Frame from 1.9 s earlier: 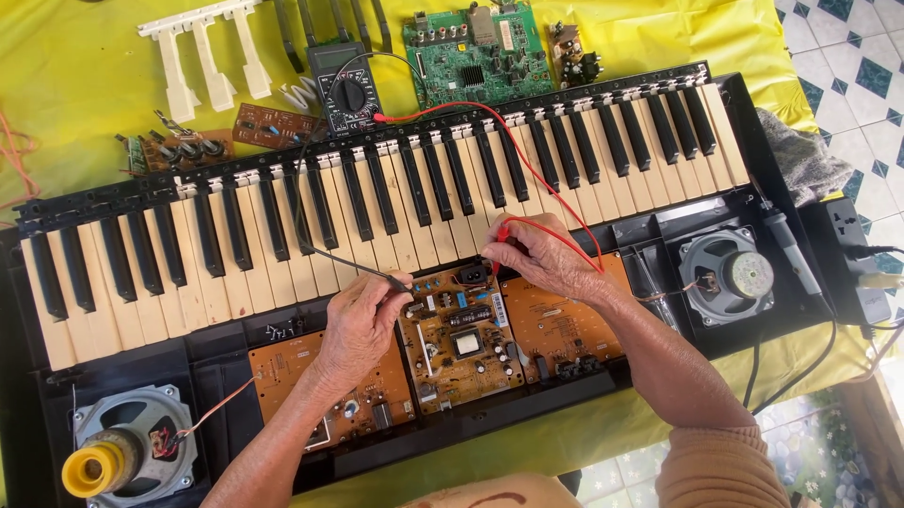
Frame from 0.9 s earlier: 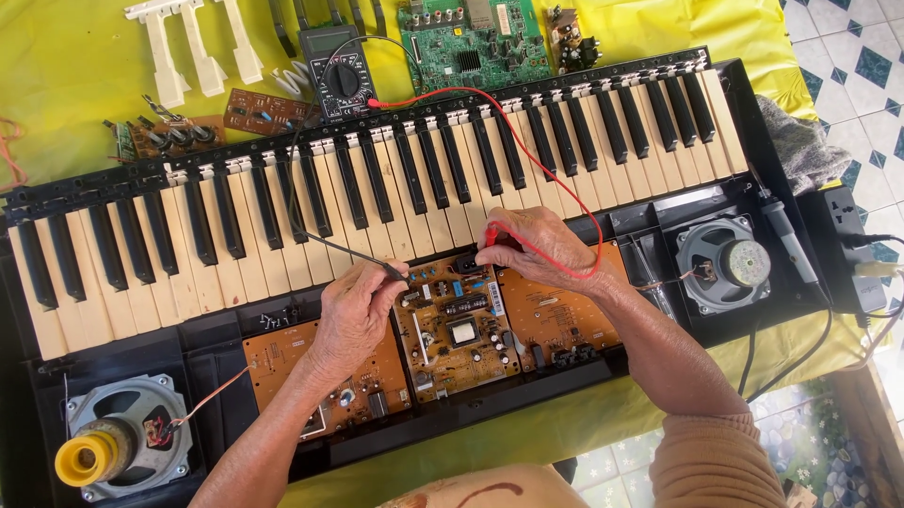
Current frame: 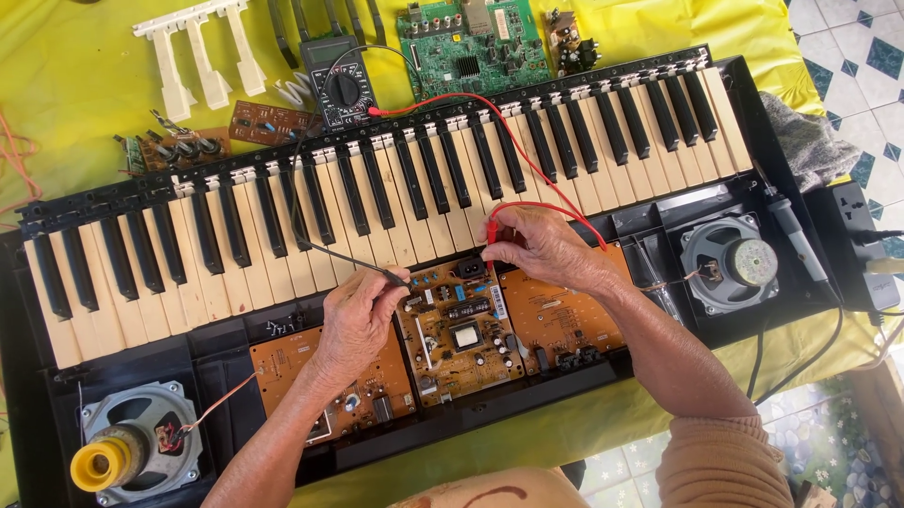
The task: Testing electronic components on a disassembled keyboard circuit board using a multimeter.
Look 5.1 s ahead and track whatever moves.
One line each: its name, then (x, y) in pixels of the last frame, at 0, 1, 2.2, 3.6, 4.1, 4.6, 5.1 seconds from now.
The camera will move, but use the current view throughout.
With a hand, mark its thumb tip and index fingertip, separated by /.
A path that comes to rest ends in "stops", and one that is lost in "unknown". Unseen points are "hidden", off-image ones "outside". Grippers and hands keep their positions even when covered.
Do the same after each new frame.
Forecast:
red multimeter probe: (492, 237) (494, 241) (498, 236) (507, 226) (514, 221) (506, 222) (531, 199)
left hand: (402, 286)/(407, 270) (405, 286)/(408, 270) (401, 283)/(391, 286) (404, 281)/(398, 284) stops
right hand: (480, 256)/(491, 244) (479, 256)/(490, 250) (498, 229)/(495, 221) (508, 205)/(506, 198) (527, 196)/(512, 188) (515, 205)/(507, 183) (531, 198)/(523, 178)

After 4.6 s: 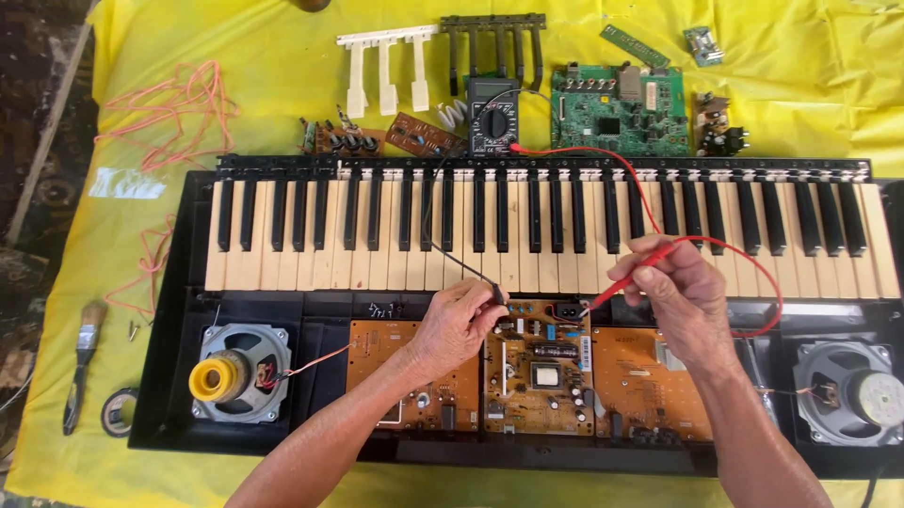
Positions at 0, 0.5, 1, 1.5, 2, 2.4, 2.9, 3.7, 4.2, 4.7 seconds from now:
red multimeter probe: (626, 279) (658, 265) (612, 289) (626, 289) (693, 237) (650, 107) (709, 223) (631, 295) (618, 299) (618, 304)
right hand: (640, 265)/(636, 243) (659, 263)/(654, 243) (596, 303)/(607, 295) (618, 293)/(604, 286) (719, 221)/(707, 214) (660, 80)/(657, 74) (711, 206)/(701, 180) (613, 295)/(618, 265) (602, 305)/(599, 293) (601, 310)/(600, 297)

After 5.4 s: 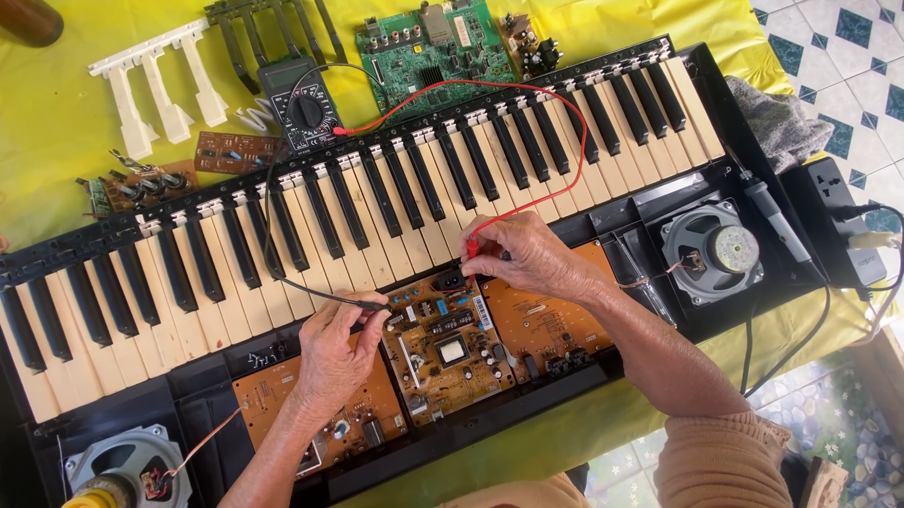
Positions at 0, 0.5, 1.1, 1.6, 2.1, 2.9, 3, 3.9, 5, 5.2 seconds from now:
red multimeter probe: (472, 253) (469, 259) (470, 248) (469, 247) (469, 247) (466, 244) (466, 244) (461, 249) (475, 231) (476, 230)
right hand: (458, 265)/(460, 249) (461, 272)/(458, 263) (460, 258)/(459, 247) (462, 255)/(459, 250) (461, 252)/(457, 245) (459, 253)/(458, 248) (458, 251)/(461, 247) (458, 259)/(463, 253) (471, 230)/(469, 247) (472, 229)/(465, 245)

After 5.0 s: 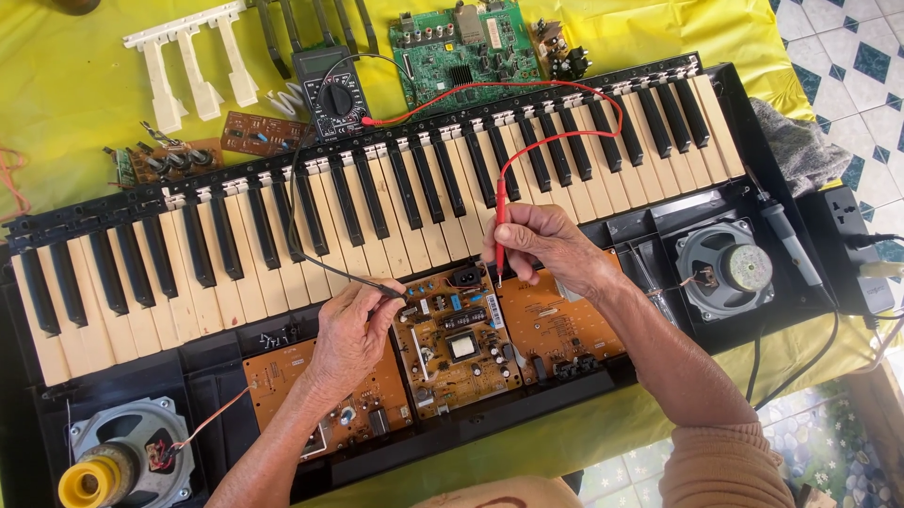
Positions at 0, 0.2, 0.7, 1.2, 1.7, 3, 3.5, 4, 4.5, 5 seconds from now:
red multimeter probe: (500, 229) (501, 227) (499, 247) (505, 230) (506, 235) (486, 244) stops
right hand: (497, 226)/(491, 244) (497, 226)/(488, 242) (497, 227)/(492, 266) (494, 235)/(487, 236) (496, 234)/(485, 247) (472, 256)/(477, 252) stops

